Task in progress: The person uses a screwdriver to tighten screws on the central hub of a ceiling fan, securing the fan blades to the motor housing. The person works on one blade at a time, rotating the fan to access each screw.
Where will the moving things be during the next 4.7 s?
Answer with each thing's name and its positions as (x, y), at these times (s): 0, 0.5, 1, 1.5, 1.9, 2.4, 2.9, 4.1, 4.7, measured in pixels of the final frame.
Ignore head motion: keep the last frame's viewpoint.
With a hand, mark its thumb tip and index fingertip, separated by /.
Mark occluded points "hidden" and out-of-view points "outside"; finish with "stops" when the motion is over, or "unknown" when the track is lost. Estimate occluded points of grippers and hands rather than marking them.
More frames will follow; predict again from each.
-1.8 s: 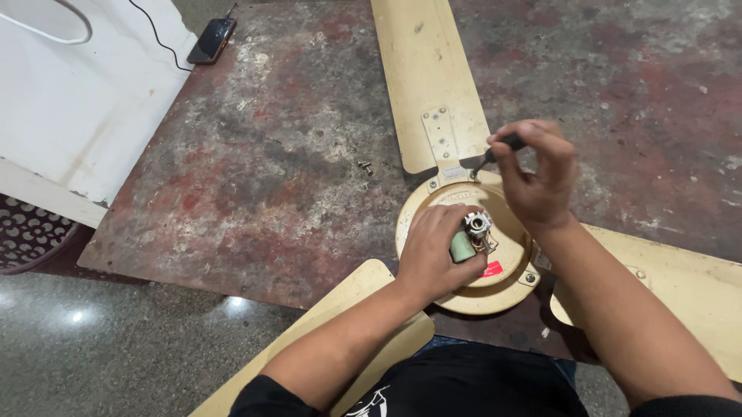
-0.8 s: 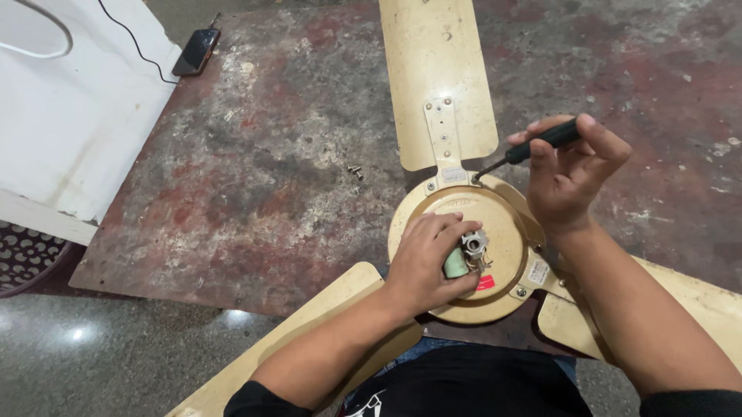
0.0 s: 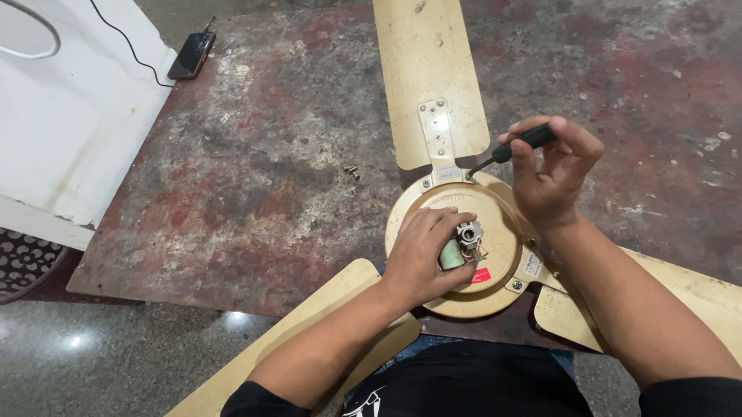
dark green-handled screwdriver: (514, 148) (510, 150) (501, 159) (484, 175) (492, 162) (498, 157) (489, 155) (484, 168) (485, 158)
right hand: (513, 147)/(553, 126) (504, 154)/(542, 131) (494, 165)/(529, 146) (464, 182)/(493, 167) (489, 166)/(511, 154) (473, 175)/(520, 147) (488, 162)/(505, 148) (463, 187)/(493, 172) (488, 161)/(501, 146)

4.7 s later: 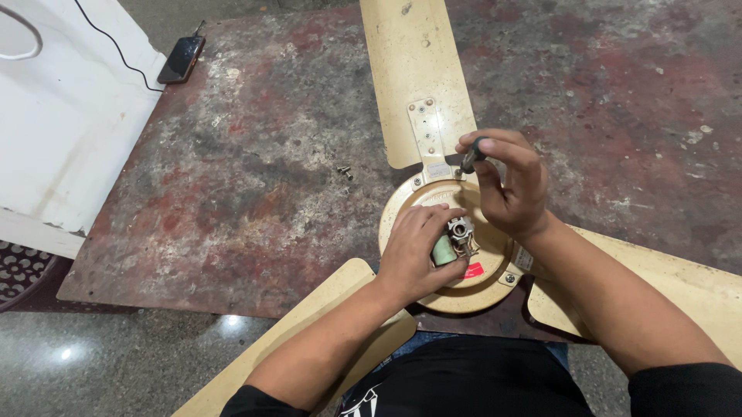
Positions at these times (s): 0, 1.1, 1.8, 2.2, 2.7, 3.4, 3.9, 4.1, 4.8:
dark green-handled screwdriver: (472, 155) (480, 149) (488, 145) (491, 145) (503, 136) (501, 146) (510, 149) (505, 152) (503, 155)
right hand: (475, 158)/(487, 143) (489, 150)/(493, 131) (468, 155)/(496, 138) (491, 144)/(518, 129) (488, 147)/(529, 125) (500, 149)/(539, 136) (504, 148)/(549, 132) (502, 156)/(540, 135) (489, 165)/(531, 143)

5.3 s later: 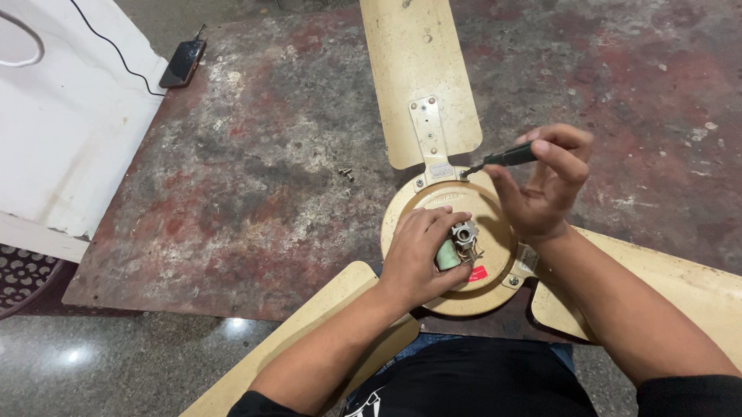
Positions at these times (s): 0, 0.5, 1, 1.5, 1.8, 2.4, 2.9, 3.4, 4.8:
right hand: (491, 172)/(541, 148) (495, 173)/(520, 157) (495, 160)/(539, 140) (504, 159)/(541, 133) (482, 186)/(527, 160) (507, 154)/(546, 129) (482, 167)/(523, 150) (478, 172)/(531, 150) (498, 167)/(541, 144)

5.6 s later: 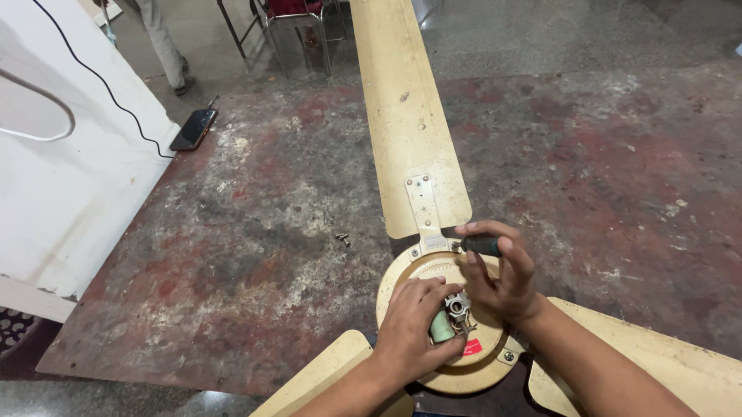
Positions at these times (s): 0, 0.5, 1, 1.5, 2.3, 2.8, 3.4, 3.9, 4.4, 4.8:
dark green-handled screwdriver: (479, 244) (486, 236) (486, 240) (492, 242) (496, 232) (498, 230) (482, 250) stops
right hand: (467, 253)/(500, 240) (476, 245)/(515, 224) (468, 248)/(508, 236) (480, 249)/(519, 235) (486, 240)/(530, 225) (479, 239)/(534, 221) (457, 253)/(503, 248) (466, 251)/(502, 244) (457, 249)/(498, 245) (460, 248)/(504, 242)

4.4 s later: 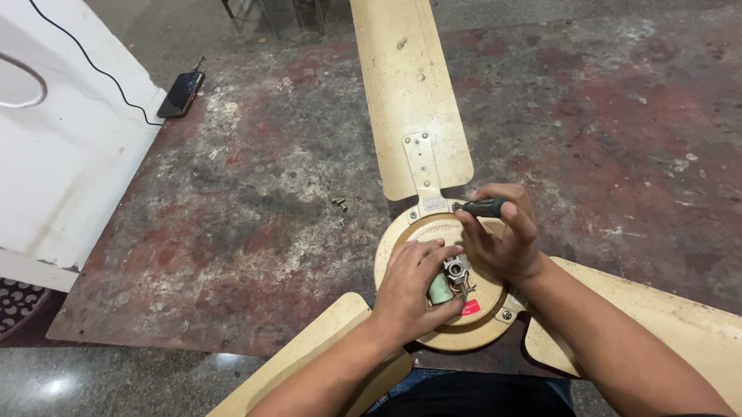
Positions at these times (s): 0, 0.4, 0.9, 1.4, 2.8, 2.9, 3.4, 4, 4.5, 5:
dark green-handled screwdriver: (481, 207) (482, 208) (481, 210) (480, 211) (513, 188) (511, 188) (503, 181) (482, 189) (495, 172) (487, 173)
left hand: (460, 302)/(457, 249) (459, 302)/(456, 248) (459, 302)/(456, 248) (457, 301)/(456, 246) (462, 307)/(461, 250) (464, 306)/(461, 249) (462, 307)/(458, 250) (433, 246)/(442, 235) (442, 199)/(444, 182) (444, 206)/(460, 168)
right hand: (459, 212)/(501, 206) (461, 210)/(507, 203) (459, 211)/(507, 207) (461, 213)/(504, 206) (484, 197)/(563, 180) (483, 194)/(558, 182) (492, 182)/(561, 166) (461, 193)/(512, 179) (475, 177)/(525, 161) (488, 170)/(523, 151)

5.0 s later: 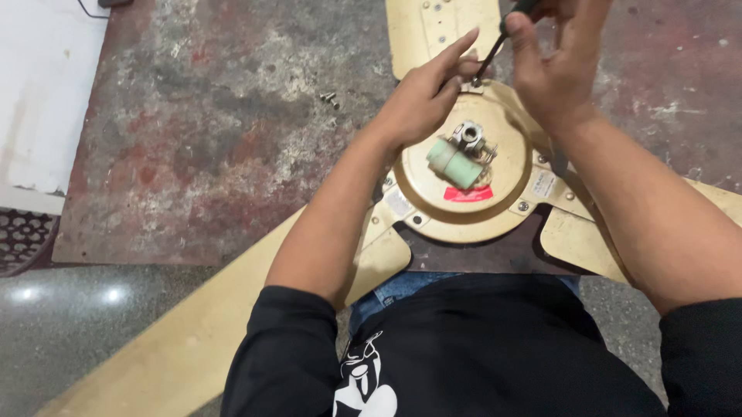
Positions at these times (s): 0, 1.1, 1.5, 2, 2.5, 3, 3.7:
dark green-handled screwdriver: (510, 25) (505, 25) (495, 22) (492, 20) (501, 15) (494, 19) (511, 18)
left hand: (455, 84)/(475, 29) (445, 85)/(470, 35) (454, 85)/(476, 44) (450, 78)/(471, 48) (447, 77)/(466, 46) (439, 77)/(460, 69) (438, 82)/(463, 72)
right hand: (511, 22)/outside (501, 29)/outside (485, 37)/outside (495, 22)/outside (486, 22)/outside (502, 10)/outside (531, 3)/outside

